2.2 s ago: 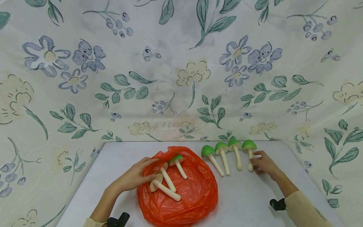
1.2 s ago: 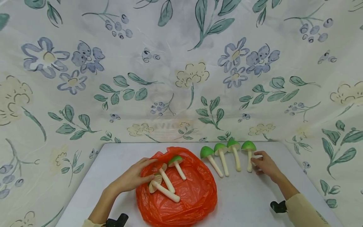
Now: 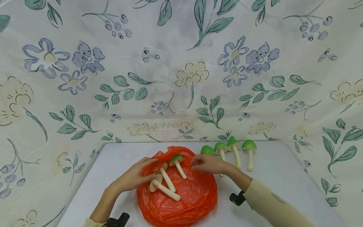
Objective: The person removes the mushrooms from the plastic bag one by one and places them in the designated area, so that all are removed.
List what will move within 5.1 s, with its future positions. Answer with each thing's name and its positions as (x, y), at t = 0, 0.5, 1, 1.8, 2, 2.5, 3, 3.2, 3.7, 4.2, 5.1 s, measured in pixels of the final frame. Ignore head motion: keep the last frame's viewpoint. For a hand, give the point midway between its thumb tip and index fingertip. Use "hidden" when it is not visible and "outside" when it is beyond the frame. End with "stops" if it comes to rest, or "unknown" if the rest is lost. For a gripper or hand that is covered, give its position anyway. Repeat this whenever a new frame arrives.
green-capped toy mushroom: (163, 189) (163, 189) (163, 189) (163, 192) (162, 193) (164, 191) (168, 189) (173, 186) (196, 174) (231, 169) (265, 147)
right hand: (182, 166) (163, 178) (159, 185) (159, 194) (159, 194) (162, 193) (169, 191) (173, 190) (193, 181) (225, 175) (252, 151)

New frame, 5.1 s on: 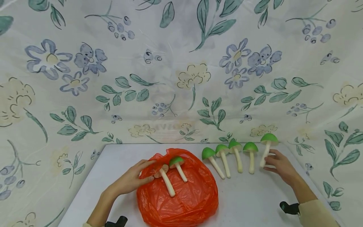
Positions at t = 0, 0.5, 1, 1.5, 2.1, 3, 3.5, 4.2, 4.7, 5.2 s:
green-capped toy mushroom: (267, 149) (266, 157) stops
right hand: (254, 153) (258, 159) (254, 161) (254, 161) (253, 154) (182, 165) (174, 168) (169, 172) (172, 174) (174, 174)

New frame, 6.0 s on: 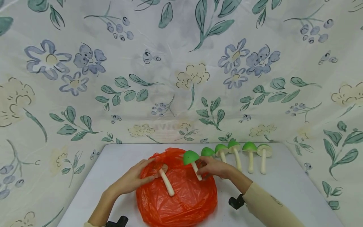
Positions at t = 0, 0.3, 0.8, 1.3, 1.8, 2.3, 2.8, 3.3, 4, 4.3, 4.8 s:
green-capped toy mushroom: (194, 165) (206, 160) (234, 153) (261, 148) (281, 155) (280, 160) stops
right hand: (186, 167) (198, 164) (223, 156) (250, 150) (269, 158) (266, 165) (264, 165) (264, 166) (257, 156) (233, 151) (190, 161)

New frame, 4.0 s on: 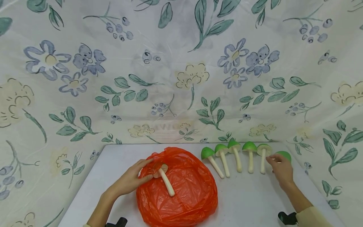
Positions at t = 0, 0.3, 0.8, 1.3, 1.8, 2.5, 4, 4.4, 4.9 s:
green-capped toy mushroom: (165, 178) (165, 178) (165, 178) (165, 178) (165, 179) (165, 178) (183, 171) (192, 169) (213, 166)
right hand: (256, 156) (233, 151) (190, 161) (168, 169) (157, 177) (159, 180) (178, 175) (187, 173) (205, 172)

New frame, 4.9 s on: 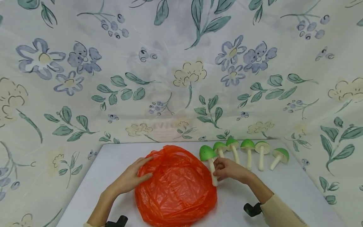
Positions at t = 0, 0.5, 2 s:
green-capped toy mushroom: (211, 164) (237, 167) (296, 172)
right hand: (203, 170) (226, 169) (280, 173)

